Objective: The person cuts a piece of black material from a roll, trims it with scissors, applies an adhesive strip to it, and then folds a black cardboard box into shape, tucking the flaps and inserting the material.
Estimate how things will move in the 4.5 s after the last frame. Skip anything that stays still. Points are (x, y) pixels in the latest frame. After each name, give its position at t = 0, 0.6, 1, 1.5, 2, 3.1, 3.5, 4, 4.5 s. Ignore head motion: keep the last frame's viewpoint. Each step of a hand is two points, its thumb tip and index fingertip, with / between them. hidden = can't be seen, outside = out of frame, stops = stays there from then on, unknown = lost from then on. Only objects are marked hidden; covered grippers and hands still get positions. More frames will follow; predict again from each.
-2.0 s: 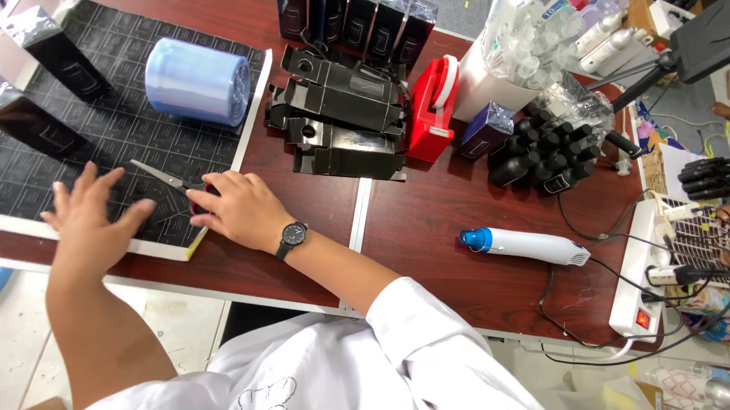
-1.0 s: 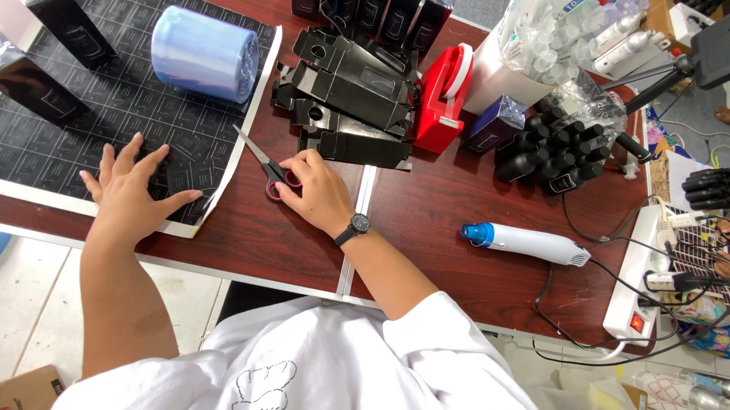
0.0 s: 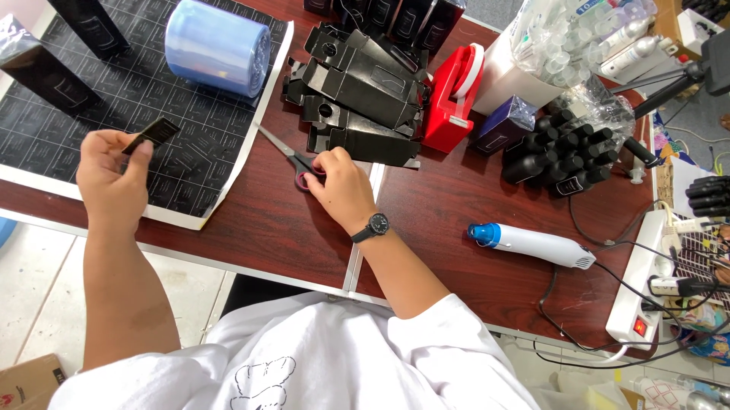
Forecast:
scissors with black and pink handles: (293, 157) (297, 156) (368, 101) (386, 137) (365, 145) (403, 140) (396, 140) (410, 135) (407, 132)
small black label piece: (153, 136) (185, 148) (308, 102) (337, 155) (327, 164) (339, 158) (337, 156) (319, 152) (188, 163)
small black label piece: hidden hidden hidden hidden (194, 164) (353, 145) (355, 148) (365, 140) (366, 138)
left hand: (145, 143)/(133, 144) (175, 156)/(174, 152) (318, 109)/(303, 94) (332, 172)/(327, 156) (217, 169)/(186, 154) (338, 139)/(343, 129) (345, 149)/(337, 136) (323, 158)/(315, 142) (196, 159)/(193, 147)
right hand: (307, 176)/(318, 172) (310, 172)/(319, 171) (362, 148)/(363, 131) (349, 163)/(367, 150) (340, 172)/(360, 164) (367, 154)/(387, 145) (363, 157)/(381, 149) (381, 148)/(399, 147) (378, 147)/(395, 147)

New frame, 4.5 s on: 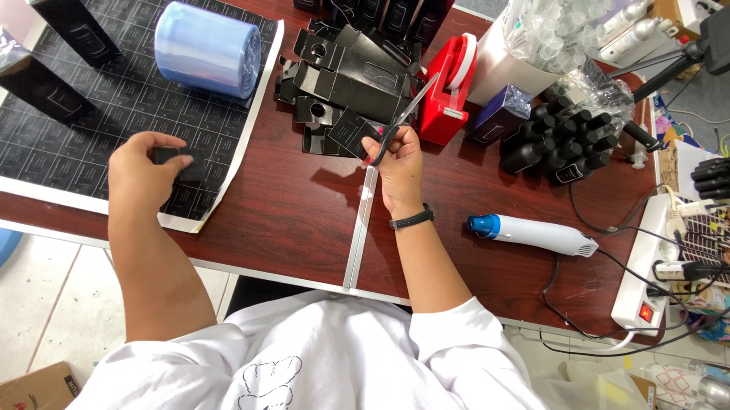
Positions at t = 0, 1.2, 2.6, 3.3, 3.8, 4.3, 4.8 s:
scissors with black and pink handles: (395, 125) (425, 122) (368, 143) (370, 142) stops
small black label piece: (354, 133) (382, 97) (370, 95) (372, 99) (374, 101) stops
left hand: (185, 160)/(181, 149) (367, 99)/(363, 105) (357, 98)/(348, 101) (357, 101)/(348, 105) (359, 103)/(349, 108) stops
right hand: (366, 142)/(384, 141) (397, 134)/(416, 131) (349, 170)/(363, 156) (356, 172)/(363, 160) (358, 171)/(364, 160) stops

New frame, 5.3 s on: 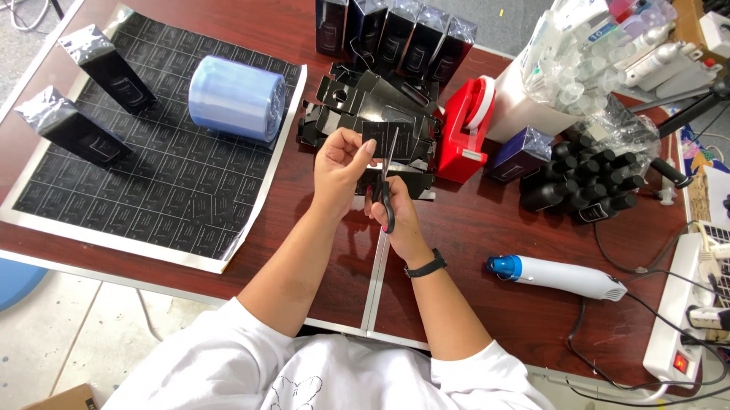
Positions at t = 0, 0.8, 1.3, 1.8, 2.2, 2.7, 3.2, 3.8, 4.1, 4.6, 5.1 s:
left hand: (372, 142)/(363, 148) (381, 141)/(368, 148) (380, 144)/(371, 144) (380, 148)/(370, 148) (383, 150)/(372, 154) stops
right hand: (372, 203)/(374, 195) (375, 195)/(381, 187) (376, 193)/(380, 189) (378, 206)/(383, 193) (381, 205)/(385, 194) (382, 208)/(385, 197) (383, 209)/(385, 197) (386, 210)/(383, 198) stops

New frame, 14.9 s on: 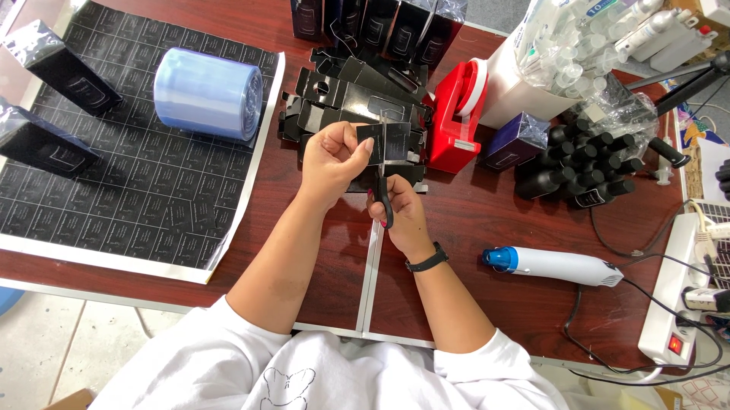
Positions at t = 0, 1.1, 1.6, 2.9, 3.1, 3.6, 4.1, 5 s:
scissors with black and pink handles: (382, 171) (382, 171) (381, 170) (377, 175) (384, 176) (393, 183) (368, 227) (195, 234)
small black label piece: (381, 143) (382, 143) (381, 143) (371, 138) (362, 133) (359, 230) (360, 237) (361, 248)
left hand: (371, 143)/(353, 156) (372, 143)/(354, 156) (372, 143)/(355, 156) (366, 136)/(349, 151) (352, 128)/(337, 137) (353, 228)/(357, 214) (367, 254)/(366, 233) (191, 253)/(179, 246)
right hand: (369, 204)/(379, 196) (369, 202)/(379, 196) (370, 200)/(380, 195) (362, 208)/(373, 200) (361, 197)/(373, 193) (382, 200)/(386, 189) (353, 251)/(358, 246) (357, 249)/(364, 227)

